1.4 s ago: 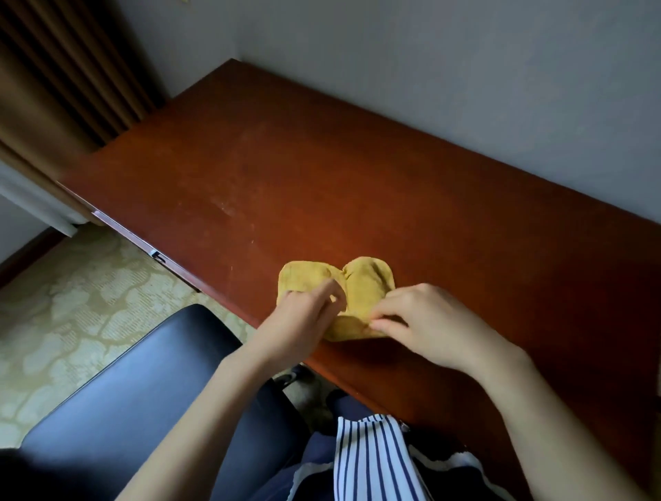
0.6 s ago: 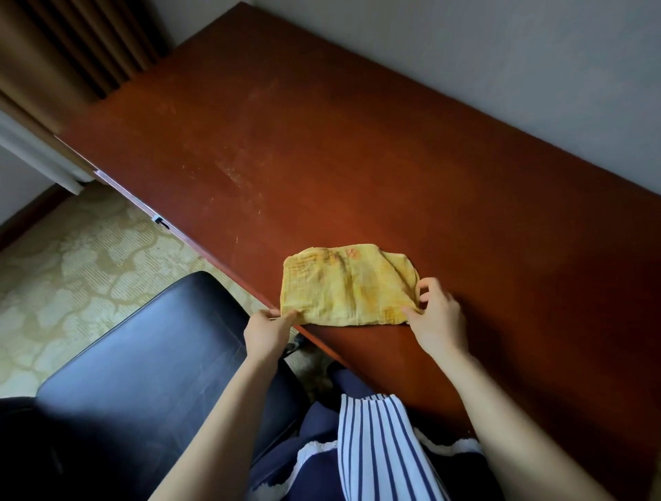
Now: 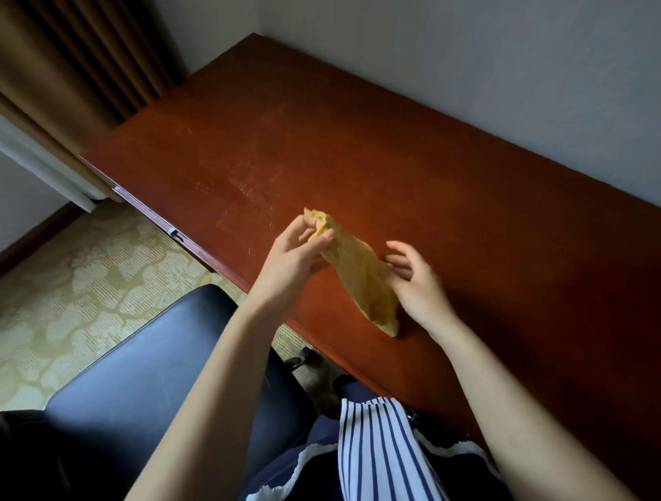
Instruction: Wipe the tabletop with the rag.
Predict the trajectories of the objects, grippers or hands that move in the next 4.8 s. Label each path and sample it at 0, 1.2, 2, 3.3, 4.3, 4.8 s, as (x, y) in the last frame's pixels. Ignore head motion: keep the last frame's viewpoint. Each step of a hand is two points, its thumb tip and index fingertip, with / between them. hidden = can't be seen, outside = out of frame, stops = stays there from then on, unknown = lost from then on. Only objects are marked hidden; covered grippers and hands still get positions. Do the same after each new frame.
yellow rag: (359, 273) (350, 302) (344, 271) (264, 245) (268, 246) (276, 266)
left hand: (333, 232)/(330, 235) (312, 308)/(308, 295) (277, 312)/(284, 303) (261, 322)/(235, 295) (241, 327)/(222, 285) (252, 335)/(224, 292)
right hand: (376, 267)/(383, 241) (371, 302)/(391, 280) (338, 295)/(326, 264) (252, 273)/(239, 259) (273, 270)/(251, 265) (268, 295)/(253, 279)

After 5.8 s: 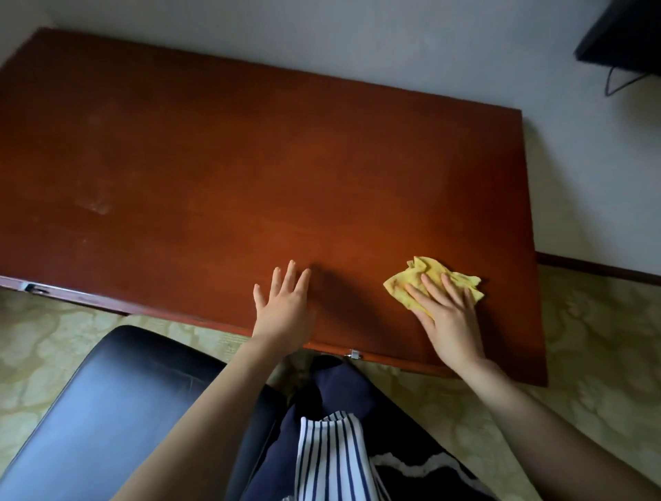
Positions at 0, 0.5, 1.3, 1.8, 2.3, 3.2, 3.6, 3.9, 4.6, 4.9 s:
yellow rag: (431, 286) (412, 205) (283, 223) (230, 165) (246, 216) (280, 144) (212, 98) (161, 116) (220, 67) (176, 50)
left hand: (310, 302)/(307, 263) (296, 271)/(288, 235) (228, 203)/(228, 177) (183, 181)/(195, 153) (201, 209)/(205, 179) (167, 156)/(173, 136) (118, 123)/(128, 99) (125, 126)/(131, 91) (144, 135)/(152, 98) (145, 129)/(149, 92)
right hand: (414, 313)/(409, 286) (388, 217)/(385, 200) (272, 254)/(261, 239) (206, 181)/(200, 171) (239, 246)/(230, 236) (262, 164)/(262, 148) (190, 109)/(198, 96) (151, 142)/(143, 127) (205, 81)/(208, 69) (160, 62)/(159, 52)

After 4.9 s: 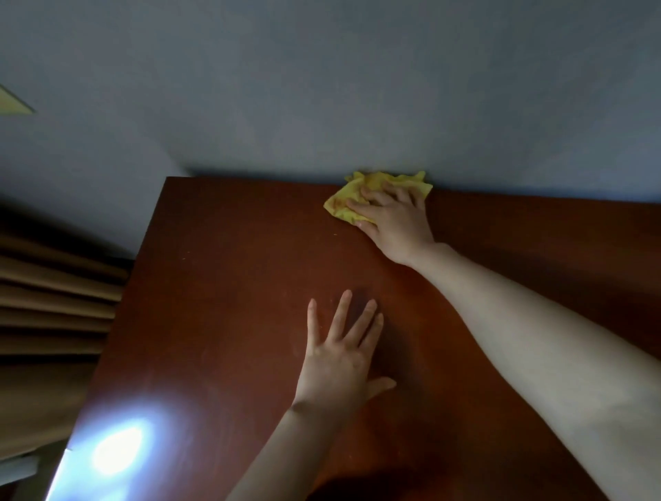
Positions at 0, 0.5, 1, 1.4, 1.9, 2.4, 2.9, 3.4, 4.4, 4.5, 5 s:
yellow rag: (377, 197) (343, 273) (345, 387) (416, 343) (445, 213) (426, 277) (403, 480) outside (345, 493) outside outside
left hand: (398, 371)/(385, 299) (316, 351)/(296, 301) (306, 342)/(315, 295) (338, 335)/(348, 285) (345, 334)/(353, 292) (353, 347)/(352, 294) (327, 457)/(360, 408) (318, 461)/(360, 419) outside/(286, 440) outside/(278, 449) outside/(277, 463)
right hand: (356, 220)/(346, 199) (332, 312)/(317, 287) (327, 434)/(315, 400) (415, 388)/(393, 358) (419, 233)/(414, 209) (400, 304)/(393, 276) outside/(362, 462) outside outside/(300, 470) outside outside

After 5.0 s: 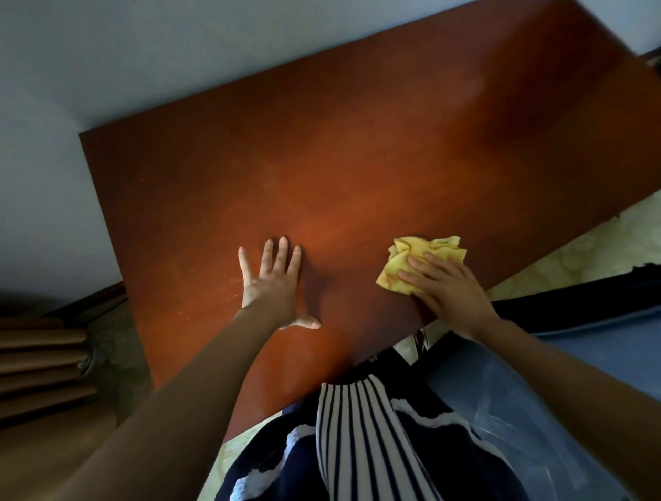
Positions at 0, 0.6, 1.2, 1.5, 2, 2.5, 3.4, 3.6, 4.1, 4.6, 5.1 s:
yellow rag: (419, 264) (355, 270) (404, 217) (393, 185) (348, 251) (329, 345) (448, 224) (433, 240) (300, 347) (178, 406) (312, 340)
left hand: (321, 323)/(294, 241) (320, 321)/(294, 240) (321, 315)/(295, 237) (317, 318)/(295, 238) (294, 313)/(295, 240) (287, 359)/(302, 281) (306, 337)/(321, 253) (293, 348)/(315, 262) (190, 413)/(213, 317) (140, 434)/(121, 333) (209, 434)/(147, 349)
right hand: (415, 293)/(400, 272) (338, 299)/(328, 278) (401, 244)/(385, 226) (370, 203)/(363, 189) (325, 274)/(317, 251) (308, 385)/(304, 357) (424, 236)/(426, 216) (404, 252)/(409, 232) (267, 372)/(274, 345) (172, 469)/(157, 442) (311, 374)/(297, 351)

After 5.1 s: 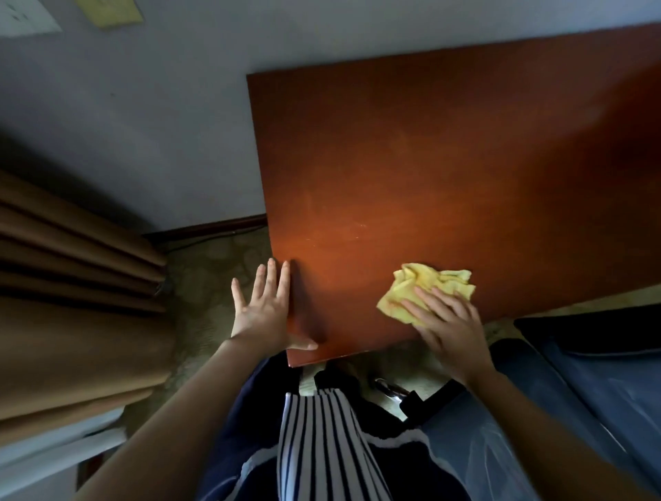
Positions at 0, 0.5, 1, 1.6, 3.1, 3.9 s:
yellow rag: (423, 293) (484, 237) (351, 237) (372, 286) (485, 308) (514, 272)
left hand: (317, 347)/(281, 260) (309, 352)/(285, 260) (305, 316)/(286, 260) (298, 300)/(283, 258) (339, 297)/(309, 255) (339, 294)/(312, 253)
right hand: (418, 322)/(404, 301) (451, 243)/(456, 225) (329, 266)/(322, 242) (387, 319)/(361, 303) (471, 336)/(464, 317) (480, 279)/(486, 260)

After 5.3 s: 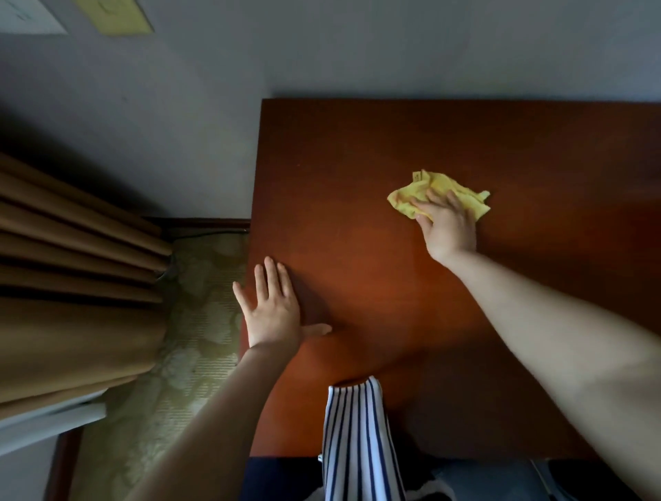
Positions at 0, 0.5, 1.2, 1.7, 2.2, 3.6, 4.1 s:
yellow rag: (438, 198) (411, 304) (403, 326) (429, 189) (376, 205) (354, 216) (319, 142)
left hand: (332, 321)/(275, 260) (330, 322)/(275, 261) (309, 339)/(278, 258) (310, 337)/(274, 257) (309, 337)/(275, 256) (285, 262)/(253, 235) (273, 258)/(250, 232)
right hand: (419, 214)/(411, 196) (389, 335)/(385, 311) (395, 353)/(378, 326) (415, 197)/(408, 180) (359, 228)/(349, 206) (352, 241)/(339, 225) (308, 163)/(299, 145)

